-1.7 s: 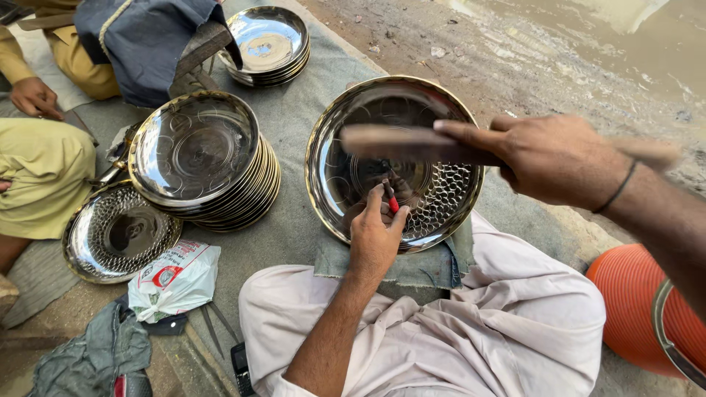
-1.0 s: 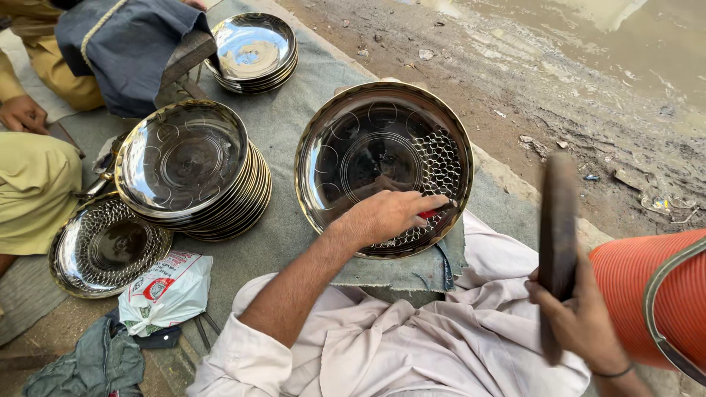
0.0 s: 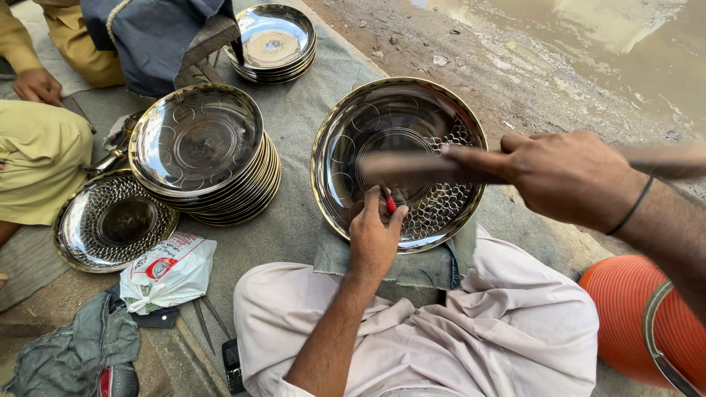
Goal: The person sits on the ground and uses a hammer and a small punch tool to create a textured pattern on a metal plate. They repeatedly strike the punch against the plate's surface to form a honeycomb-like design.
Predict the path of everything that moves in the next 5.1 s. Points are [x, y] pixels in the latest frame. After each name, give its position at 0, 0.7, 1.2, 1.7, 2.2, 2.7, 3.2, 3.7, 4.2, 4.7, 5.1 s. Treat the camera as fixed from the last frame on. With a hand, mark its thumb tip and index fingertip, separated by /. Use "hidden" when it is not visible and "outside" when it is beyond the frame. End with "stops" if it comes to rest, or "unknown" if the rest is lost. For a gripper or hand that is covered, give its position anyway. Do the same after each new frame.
flat wooden mallet stick: [535, 165] [549, 164] [537, 302] [533, 243] [512, 165] [503, 152] [485, 143] [502, 137] [538, 183] [556, 184] [544, 171]
small red-handled punch: [389, 202] [409, 194] [441, 207] [429, 204] [400, 189] [376, 201] [381, 196] [388, 193] [412, 193] [395, 187] [393, 188]
left hand: [404, 207]/[386, 189] [420, 206]/[412, 182] [433, 220]/[460, 196] [420, 218]/[438, 191] [407, 202]/[398, 173] [393, 202]/[375, 193] [397, 201]/[379, 186] [400, 205]/[385, 178] [415, 207]/[414, 174] [404, 200]/[393, 170] [401, 201]/[391, 175]
right hand: [515, 166]/[457, 148] [554, 183]/[514, 133] [518, 314]/[541, 271] [527, 271]/[549, 222] [529, 191]/[492, 145] [477, 161]/[424, 141] [466, 161]/[419, 122] [506, 169]/[484, 105] [538, 219]/[529, 168] [536, 228]/[557, 171] [527, 177]/[493, 140]

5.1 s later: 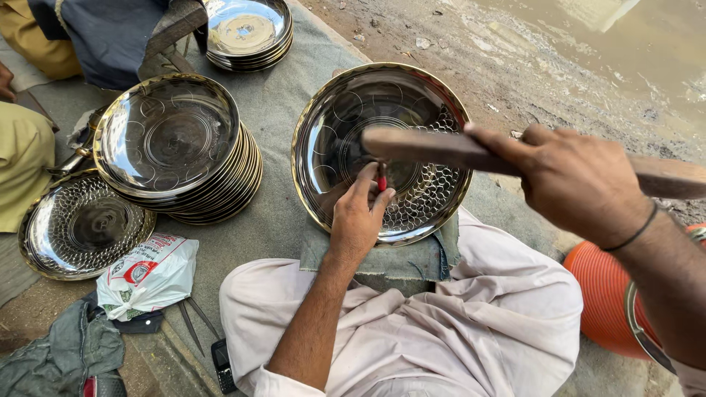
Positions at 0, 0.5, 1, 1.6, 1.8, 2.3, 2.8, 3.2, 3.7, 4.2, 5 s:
flat wooden mallet stick: [535, 160] [531, 179] [479, 247] [517, 178] [506, 272] [512, 266] [501, 261] [510, 277] [530, 239] [524, 169] [528, 228]
small red-handled punch: [382, 180] [386, 183] [433, 216] [383, 186] [410, 175] [421, 196] [417, 194] [424, 179] [427, 191] [386, 184] [428, 184]
left hand: [391, 193]/[379, 167] [398, 196]/[388, 168] [416, 216]/[442, 206] [395, 194]/[385, 170] [412, 192]/[411, 157] [411, 208]/[437, 187] [409, 209]/[432, 183] [422, 195]/[431, 163] [421, 204]/[439, 176] [397, 190]/[381, 168] [426, 200]/[440, 166]
right hand: [518, 167]/[484, 129] [527, 195]/[501, 141] [474, 268]/[502, 233] [484, 200]/[511, 174] [486, 276]/[493, 246] [485, 290]/[513, 254] [483, 290]/[514, 244] [493, 299]/[523, 254] [512, 275]/[538, 222] [508, 176]/[452, 132] [522, 263]/[535, 200]

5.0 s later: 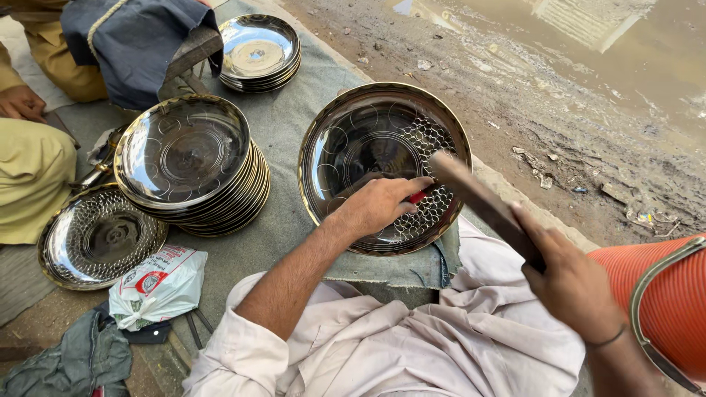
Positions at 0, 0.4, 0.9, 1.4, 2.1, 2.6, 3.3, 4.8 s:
flat wooden mallet stick: [518, 234] [484, 295] [507, 224] [461, 156] [521, 194] [507, 285] [495, 174] [504, 233]
small red-handled punch: [419, 195] [426, 227] [405, 198] [368, 194] [392, 200] [423, 221] [383, 197] [400, 204]
left hand: [418, 210]/[430, 177] [413, 225]/[439, 223] [405, 210]/[412, 181] [380, 207]/[365, 185] [396, 216]/[392, 180] [405, 220]/[437, 212] [391, 212]/[381, 180] [404, 219]/[406, 181]
right hand: [516, 269]/[523, 207] [476, 333]/[508, 291] [504, 255]/[516, 192] [483, 181]/[432, 141] [517, 208]/[484, 163] [493, 323]/[514, 271] [500, 224]/[487, 158] [509, 259]/[506, 191]

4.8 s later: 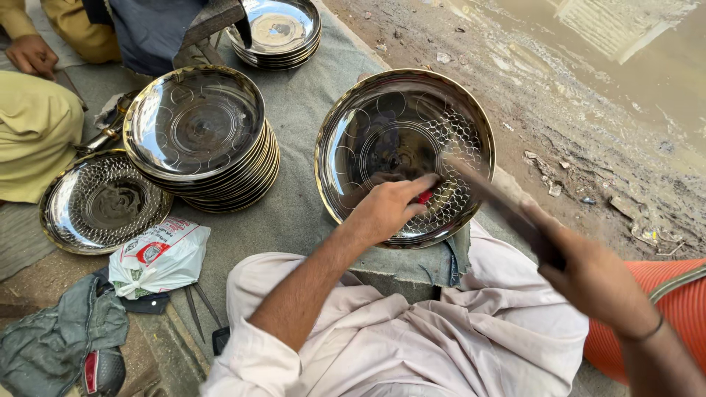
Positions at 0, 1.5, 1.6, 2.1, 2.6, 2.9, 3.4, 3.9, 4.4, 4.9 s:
flat wooden mallet stick: [532, 235] [541, 190] [523, 191] [523, 283] [504, 278] [527, 196] [527, 193] [498, 283] [529, 301] [509, 245]
small red-handled punch: [426, 195] [417, 196] [423, 198] [438, 219] [430, 216] [410, 198] [421, 205] [431, 222] [431, 232] [420, 210]
left hand: [429, 211]/[435, 172] [425, 209]/[423, 169] [423, 215]/[429, 177] [430, 235]/[461, 210] [423, 236]/[451, 207] [414, 216]/[413, 177] [418, 226]/[430, 185] [419, 241]/[445, 216] [417, 249]/[445, 228] [414, 230]/[429, 200]
right hand: [532, 261]/[540, 192] [531, 205]/[497, 151] [544, 221]/[516, 164] [516, 327]/[541, 273] [506, 316]/[535, 270] [521, 236]/[519, 175] [525, 227]/[520, 161] [495, 320]/[525, 272] [499, 335]/[537, 296] [501, 284]/[521, 231]

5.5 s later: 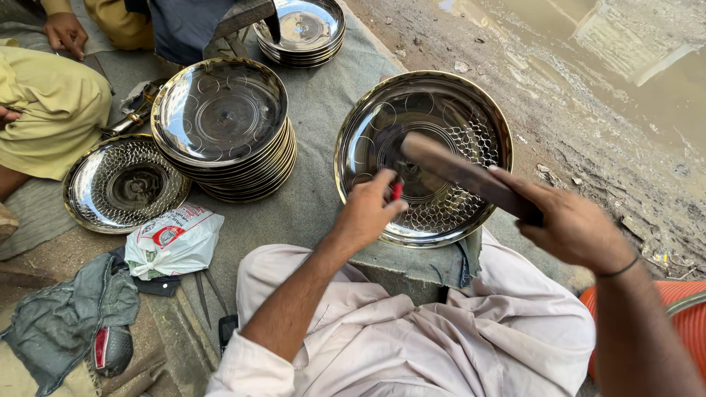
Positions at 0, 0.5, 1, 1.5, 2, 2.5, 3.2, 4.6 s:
flat wooden mallet stick: [507, 198] [524, 182] [515, 213] [513, 201] [531, 250] [514, 259] [496, 149] [507, 205]
small red-handled punch: [396, 190] [374, 212] [420, 195] [419, 194] [425, 206] [422, 203] [397, 189] [410, 196]
left hand: [405, 206]/[394, 189] [389, 226]/[378, 200] [422, 211]/[425, 173] [423, 209]/[424, 173] [420, 226]/[436, 192] [420, 221]/[433, 188] [407, 202]/[397, 168] [413, 212]/[413, 177]
right hand: [513, 228]/[501, 170] [497, 211]/[540, 164] [529, 248]/[516, 187] [519, 228]/[517, 174] [514, 285]/[534, 232] [509, 293]/[521, 233] [511, 188]/[485, 131] [518, 238]/[500, 177]

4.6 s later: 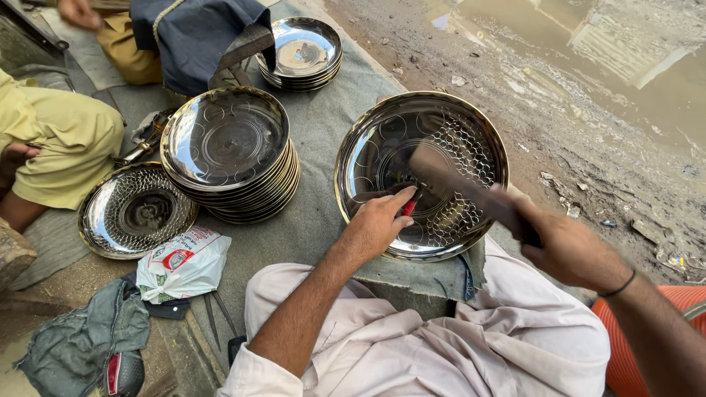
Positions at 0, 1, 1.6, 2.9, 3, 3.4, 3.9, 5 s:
flat wooden mallet stick: [507, 212] [529, 225] [539, 264] [538, 212] [516, 175] [507, 151] [556, 182] [563, 232]
left hand: [413, 222]/[412, 187] [414, 232]/[420, 198] [419, 225]/[423, 185] [419, 223]/[411, 185] [413, 220]/[399, 186] [407, 219]/[390, 191] [418, 218]/[404, 188] [429, 226]/[420, 187]
right hand: [520, 244]/[499, 184] [520, 264]/[522, 205] [525, 292]/[542, 244] [542, 225]/[516, 174] [523, 206]/[492, 154] [529, 171]/[472, 129] [542, 185]/[494, 143] [548, 269]/[578, 210]

